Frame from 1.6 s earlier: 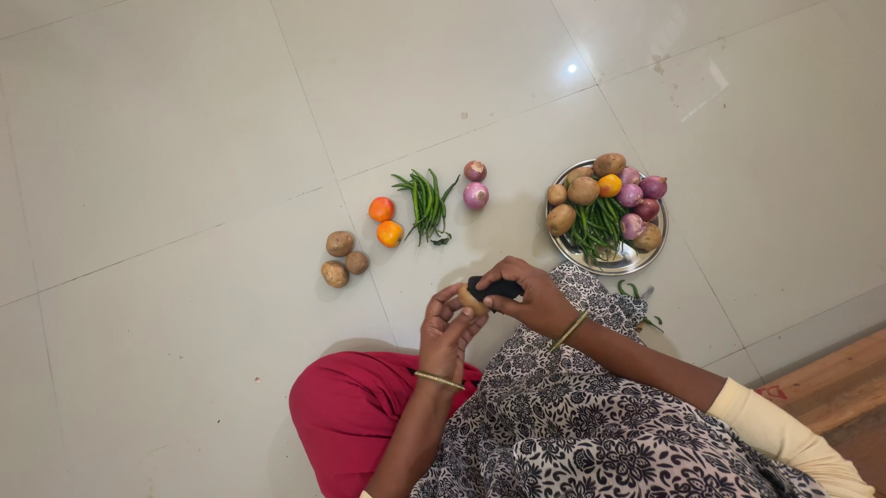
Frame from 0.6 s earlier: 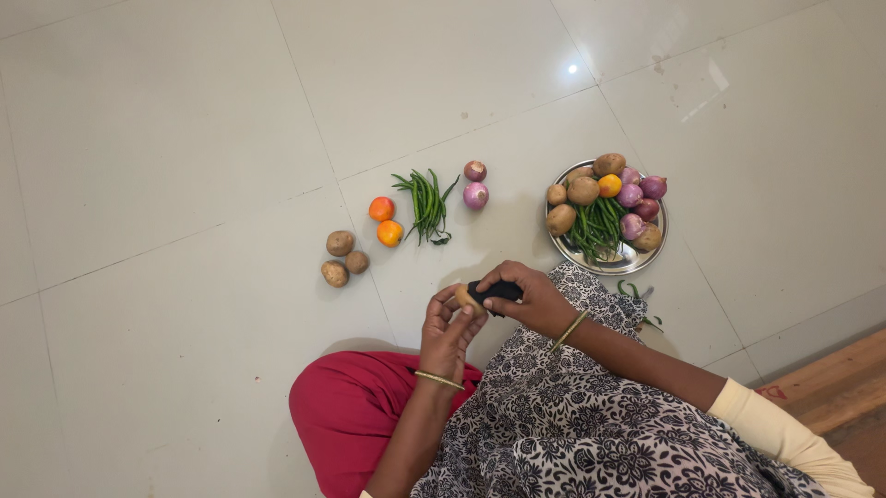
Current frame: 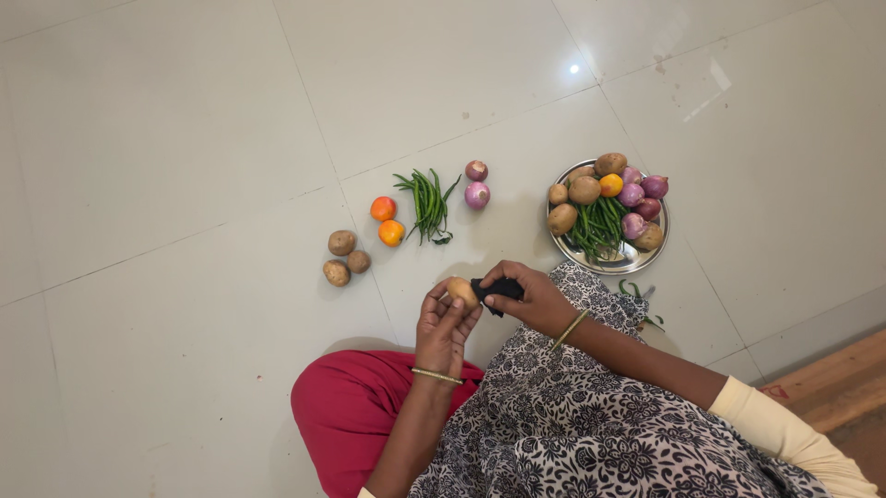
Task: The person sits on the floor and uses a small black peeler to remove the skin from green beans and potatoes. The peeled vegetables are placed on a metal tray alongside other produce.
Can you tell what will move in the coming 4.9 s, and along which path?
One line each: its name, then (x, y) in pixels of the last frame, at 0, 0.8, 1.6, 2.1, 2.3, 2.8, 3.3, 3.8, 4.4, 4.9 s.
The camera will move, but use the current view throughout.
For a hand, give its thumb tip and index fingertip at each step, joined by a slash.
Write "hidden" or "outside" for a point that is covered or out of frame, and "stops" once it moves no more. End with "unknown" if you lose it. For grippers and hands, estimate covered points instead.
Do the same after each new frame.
light brown potato: (461, 293) (475, 297) (481, 303) (465, 295) (486, 309) (466, 294) (491, 308) (469, 294) stops
left hand: (458, 299)/(452, 281) (469, 307)/(458, 284) (479, 313)/(471, 293) (466, 305)/(452, 289) (483, 317)/(475, 299) (461, 303)/(453, 288) (488, 318)/(480, 297) (467, 306)/(458, 287) (474, 311)/(468, 288) (472, 310)/(461, 291)

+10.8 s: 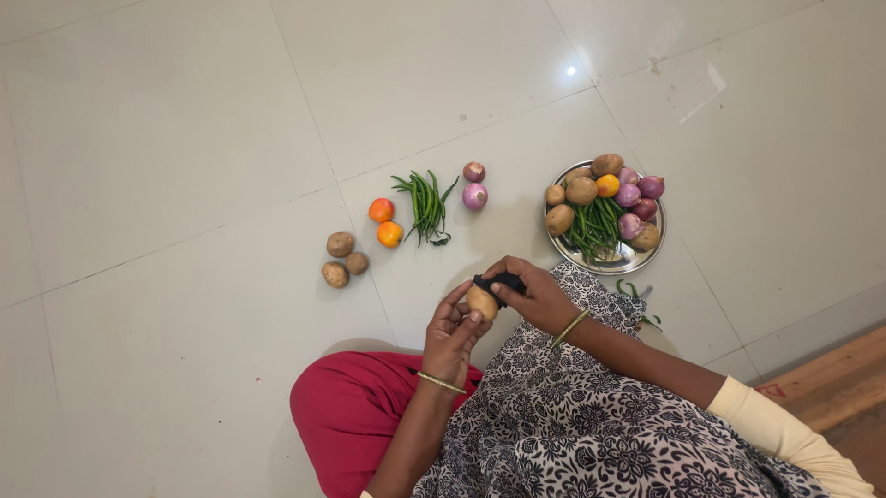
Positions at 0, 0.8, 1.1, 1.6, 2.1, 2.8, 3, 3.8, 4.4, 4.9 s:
light brown potato: (482, 303) (482, 304) (464, 295) (488, 309) (471, 298) (469, 295) (460, 294) (460, 293) (476, 303) (464, 296)
left hand: (479, 314)/(470, 285) (479, 314)/(471, 289) (462, 304)/(453, 285) (484, 319)/(477, 292) (469, 309)/(457, 290) (462, 304)/(455, 284) (458, 302)/(449, 280) (454, 303)/(446, 286) (470, 311)/(463, 291) (458, 305)/(452, 287)

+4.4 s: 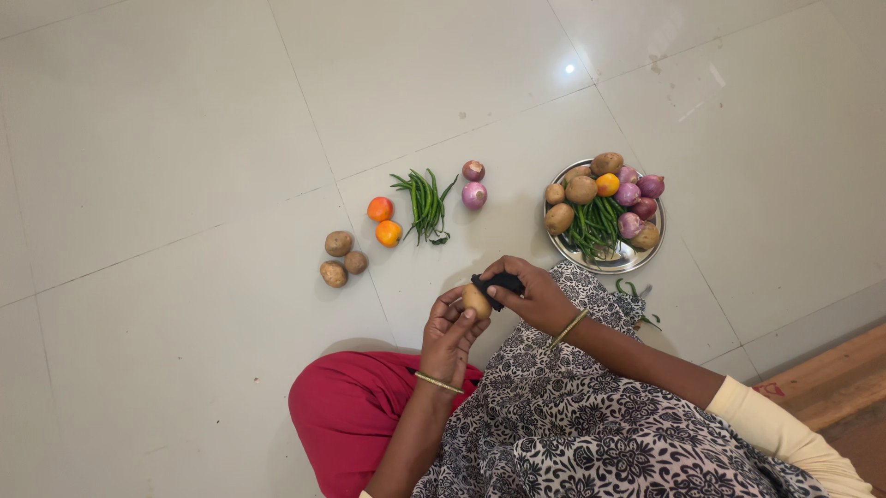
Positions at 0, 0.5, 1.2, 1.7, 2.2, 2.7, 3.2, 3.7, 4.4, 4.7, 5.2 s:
light brown potato: (476, 302) (464, 294) (463, 295) (484, 305) (462, 291) (480, 305) (463, 293) (483, 305) (462, 293) (476, 304) (459, 291)
left hand: (470, 310)/(463, 290) (457, 304)/(452, 286) (457, 303)/(451, 286) (476, 312)/(474, 292) (454, 299)/(450, 281) (477, 312)/(474, 287) (458, 304)/(449, 289) (480, 315)/(470, 296) (459, 304)/(450, 286) (469, 316)/(464, 296) (452, 302)/(445, 287)

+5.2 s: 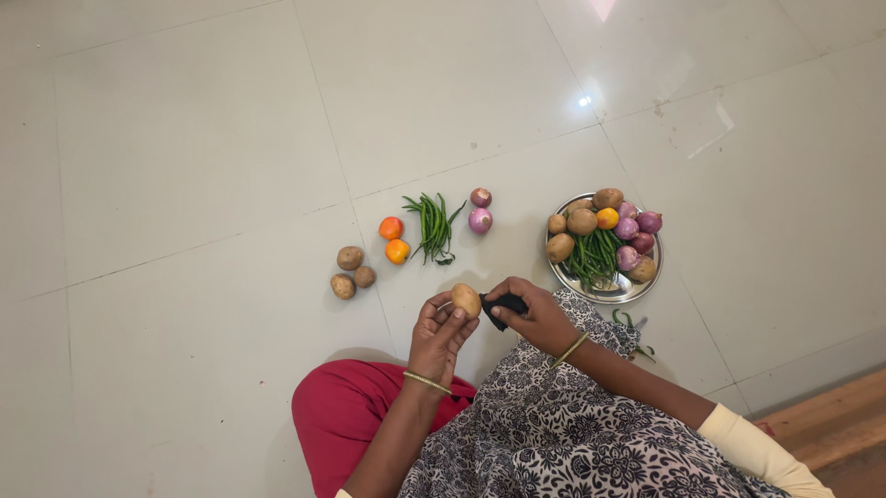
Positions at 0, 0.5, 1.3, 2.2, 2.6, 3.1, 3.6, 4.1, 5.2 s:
light brown potato: (467, 300) (494, 325) (478, 310) (475, 308) (495, 326) (474, 309) (488, 318) (480, 318) (486, 322)
left hand: (459, 310)/(454, 295) (490, 334)/(485, 314) (475, 320)/(468, 303) (472, 318)/(465, 303) (490, 335)/(485, 316) (472, 319)/(465, 303) (482, 329)/(478, 308) (479, 327)/(476, 308) (487, 332)/(481, 306)

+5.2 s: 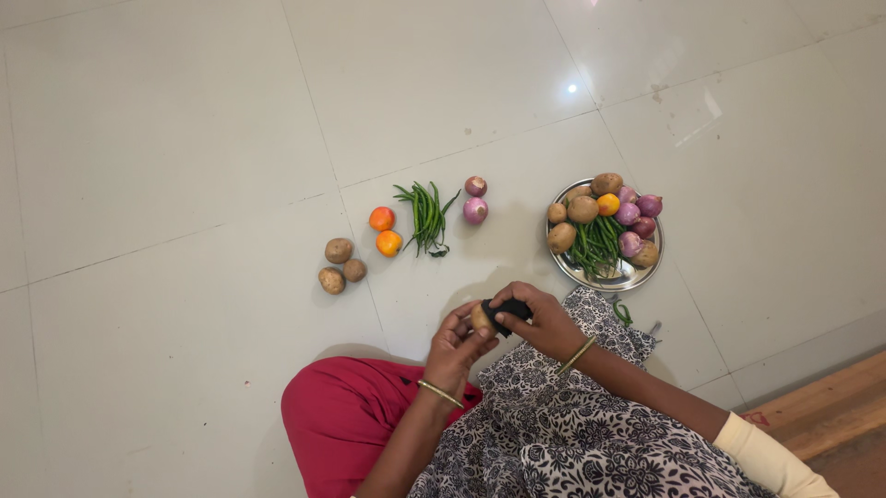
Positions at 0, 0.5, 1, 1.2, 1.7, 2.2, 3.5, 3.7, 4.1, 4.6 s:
light brown potato: (483, 320) (470, 311) (494, 329) (490, 324) (475, 313) (483, 317) (470, 312) (473, 314) (484, 322) (468, 307)
left hand: (485, 330)/(478, 303) (471, 321)/(464, 296) (493, 338)/(487, 314) (487, 334)/(482, 309) (476, 324)/(466, 303) (478, 329)/(471, 304) (464, 320)/(459, 301) (469, 323)/(464, 305) (477, 329)/(475, 309) (458, 316)/(454, 293)

